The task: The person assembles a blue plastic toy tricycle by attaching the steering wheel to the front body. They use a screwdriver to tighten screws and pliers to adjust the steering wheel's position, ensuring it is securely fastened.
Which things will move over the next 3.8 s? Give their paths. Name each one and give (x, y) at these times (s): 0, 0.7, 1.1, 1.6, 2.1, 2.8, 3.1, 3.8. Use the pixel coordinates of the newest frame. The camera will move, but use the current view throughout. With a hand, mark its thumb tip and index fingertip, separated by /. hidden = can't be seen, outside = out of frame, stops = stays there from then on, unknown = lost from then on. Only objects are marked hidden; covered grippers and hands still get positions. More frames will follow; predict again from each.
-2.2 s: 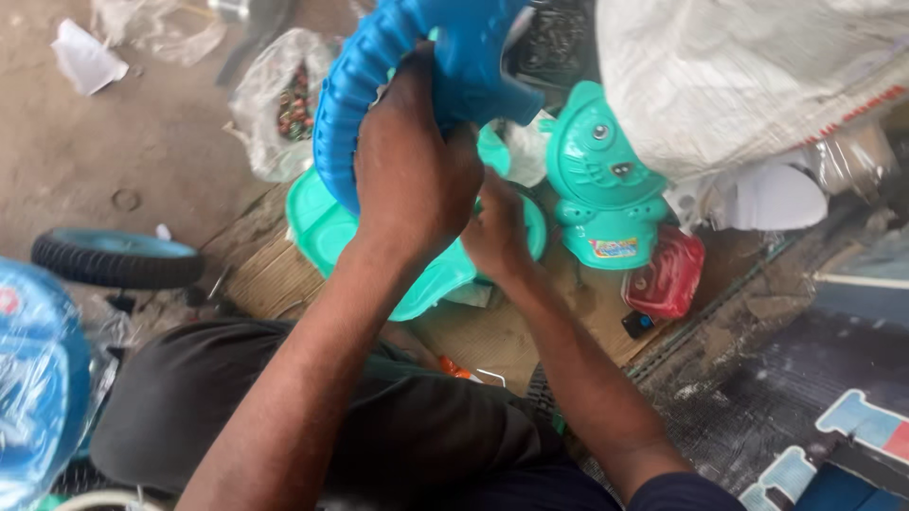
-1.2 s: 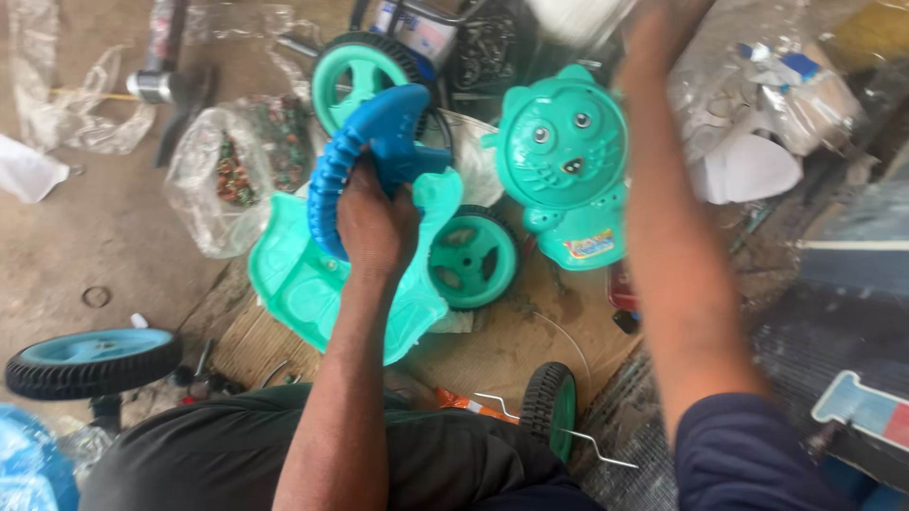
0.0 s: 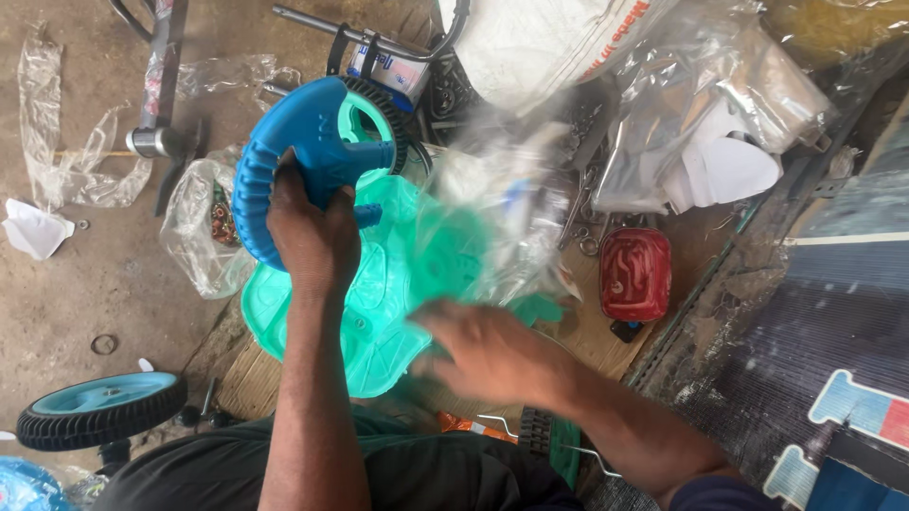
blue ridged plastic tricycle piece: (301, 149) (346, 180) (352, 190) (374, 184) (388, 185) (400, 192) (395, 189) (412, 188)
teal cat-face plastic panel: (462, 277) (436, 360) stops
clear bag with used sticker sheet: (504, 199) (472, 302) stops
grey tub of bolts: hidden (543, 123) (524, 132) (454, 204) (467, 174) stops
bunch of plastic bags and white sticker sheets: (703, 128) (703, 128) (703, 128) (703, 128) (694, 104) (688, 102) (667, 113) (652, 101)
left hand: (344, 190)/(295, 150) (375, 218)/(340, 177) (376, 219)/(345, 175) (399, 216)/(373, 176) (407, 209)/(386, 171) (417, 226)/(405, 200) (410, 221)/(397, 193) (423, 221)/(408, 181)
right hand: (420, 362)/(414, 312) (560, 147)/(560, 153) (540, 167)/(536, 171) (466, 250)/(465, 252) (620, 163)/(638, 148) (638, 155)/(647, 149) (699, 157)/(750, 171) (699, 81)/(735, 74)

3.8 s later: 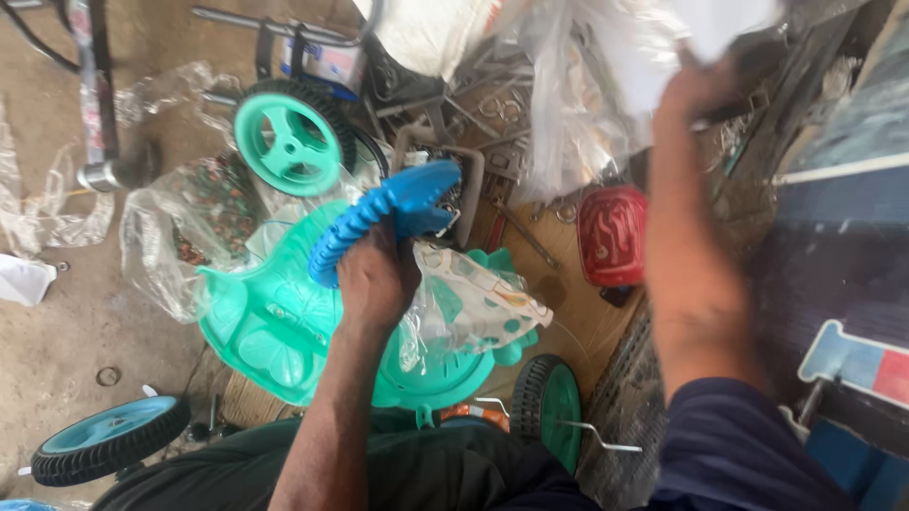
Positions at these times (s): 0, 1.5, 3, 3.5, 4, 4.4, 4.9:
blue ridged plastic tricycle piece: (391, 210) (399, 215) (406, 218) (409, 207) (407, 216) (405, 234) (396, 228)
bunch of plastic bags and white sticker sheets: (632, 78) (698, 81) (725, 95) (705, 94) (732, 86) (724, 97) (701, 113)
left hand: (407, 242)/(386, 204) (417, 250)/(400, 216) (421, 244)/(412, 208) (427, 245)/(418, 220) (425, 247)/(411, 215) (422, 262)/(412, 232) (418, 260)/(404, 229)
right hand: (681, 48)/(720, 34) (808, 68)/(861, 42) (784, 63)/(798, 56) (570, 161)/(559, 147) (648, 142)/(634, 127) (654, 166)/(652, 148) (635, 147)/(648, 129)

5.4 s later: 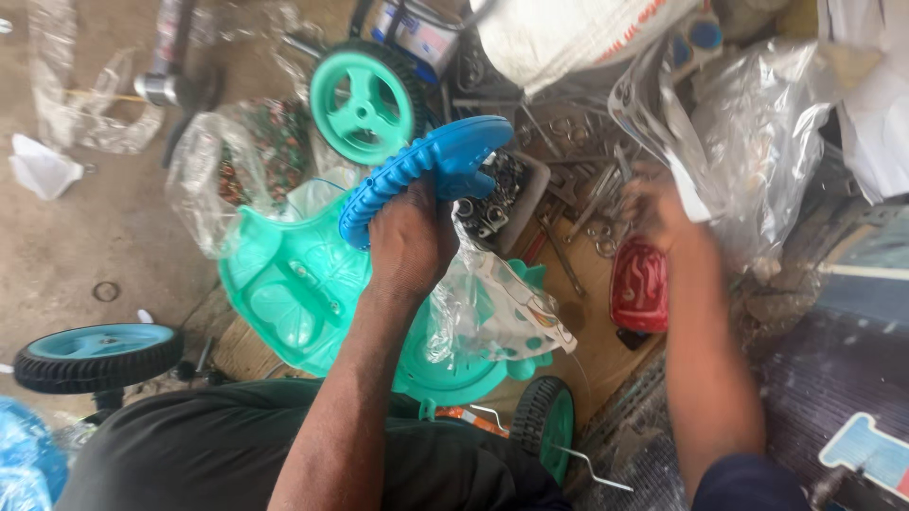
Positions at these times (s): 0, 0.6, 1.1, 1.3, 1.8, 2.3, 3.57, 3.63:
blue ridged plastic tricycle piece: (426, 166) outside outside outside outside outside outside outside
small metal wrench: hidden (360, 309) outside outside outside outside outside outside
left hand: (448, 200)/(435, 165) outside outside outside outside outside outside outside
right hand: (634, 180)/(634, 162) (372, 319)/(352, 306) outside outside outside outside outside outside

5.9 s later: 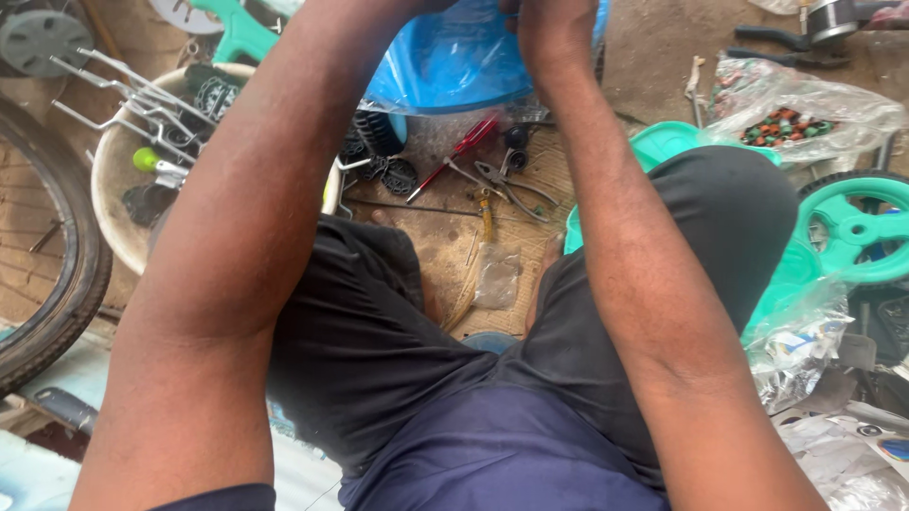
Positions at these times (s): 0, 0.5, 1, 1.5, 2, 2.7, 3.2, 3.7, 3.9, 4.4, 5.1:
small metal wrench: hidden outside outside outside outside outside (491, 5) (498, 8) (501, 8) (506, 17) (513, 30)
right hand: outside outside (513, 18)/(507, 16) (519, 20)/(510, 18) (499, 26)/(491, 24) (499, 9)/(485, 9) (503, 5)/(491, 6) (502, 21)/(490, 21) (508, 19)/(495, 18) (514, 17)/(504, 16) (519, 27)/(520, 35)

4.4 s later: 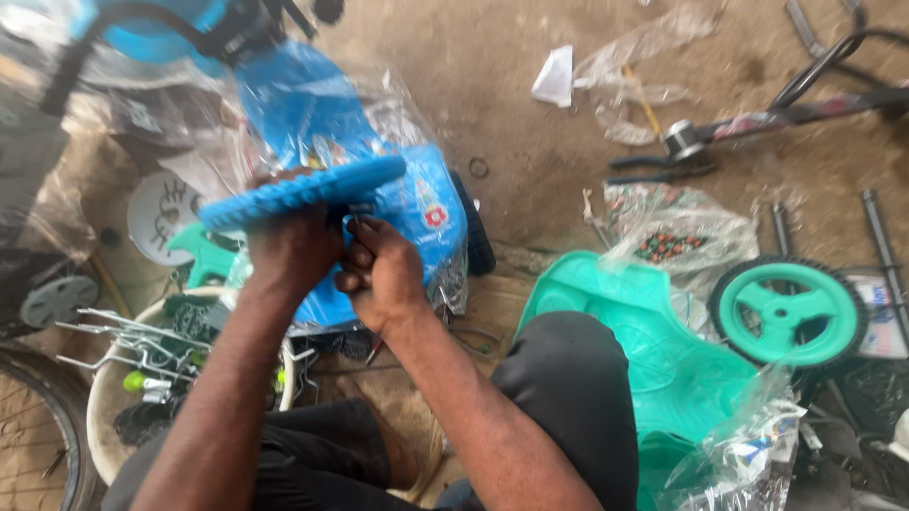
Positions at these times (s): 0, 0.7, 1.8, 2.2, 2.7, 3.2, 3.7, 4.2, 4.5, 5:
blue ridged plastic tricycle piece: (304, 194) (327, 200) (194, 243) (244, 322) (255, 328) (267, 322) (277, 316) (278, 311) (283, 310) (286, 317)
small metal wrench: (355, 223) (371, 223) (359, 229) (283, 350) (296, 341) (309, 336) (322, 330) (324, 327) (324, 328) (338, 332)
left hand: (338, 205)/(326, 181) (354, 212)/(349, 191) (261, 257)/(224, 233) (290, 340)/(273, 318) (305, 341)/(292, 321) (319, 338)/(301, 325) (324, 332)/(298, 311) (329, 329)/(306, 315) (334, 328)/(310, 314) (325, 335)/(308, 310)
right hand: (362, 222)/(354, 222) (378, 220)/(379, 227) (370, 241)/(365, 234) (296, 359)/(297, 346) (303, 349)/(307, 339) (318, 343)/(323, 338) (328, 337)/(337, 333) (332, 332)/(339, 331) (332, 333)/(339, 332) (337, 332)/(347, 328)

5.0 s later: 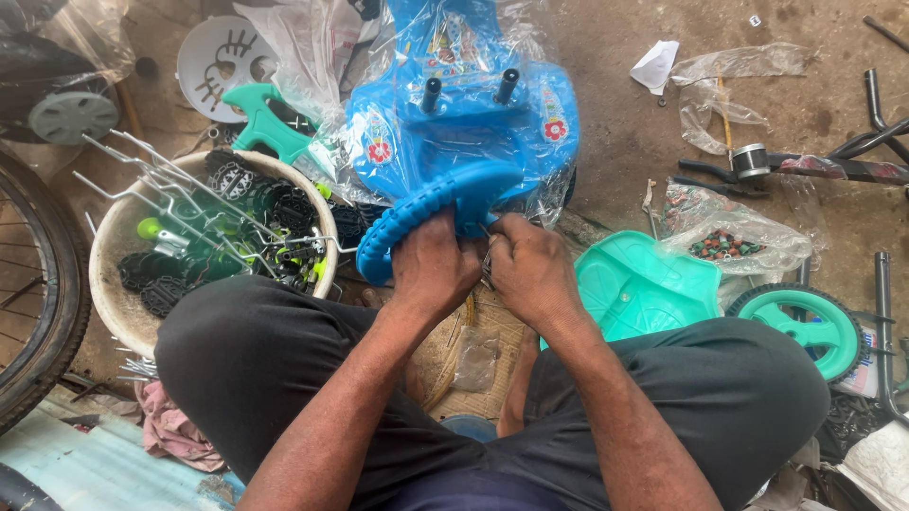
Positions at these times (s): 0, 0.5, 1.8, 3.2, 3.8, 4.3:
blue ridged plastic tricycle piece: (438, 206) (441, 215) (439, 217) (446, 329) (447, 340) (423, 218)
small metal wrench: (490, 234) (488, 235) hidden hidden hidden (475, 250)
left hand: (472, 234)/(461, 205) (472, 238)/(463, 213) (463, 239)/(465, 216) (493, 320)/(485, 307) (499, 346)/(488, 322) (463, 237)/(439, 206)
right hand: (496, 232)/(494, 233) (495, 242)/(496, 247) (489, 227)/(478, 223) (495, 335)/(484, 334) (491, 333)/(483, 327) (486, 279)/(478, 257)

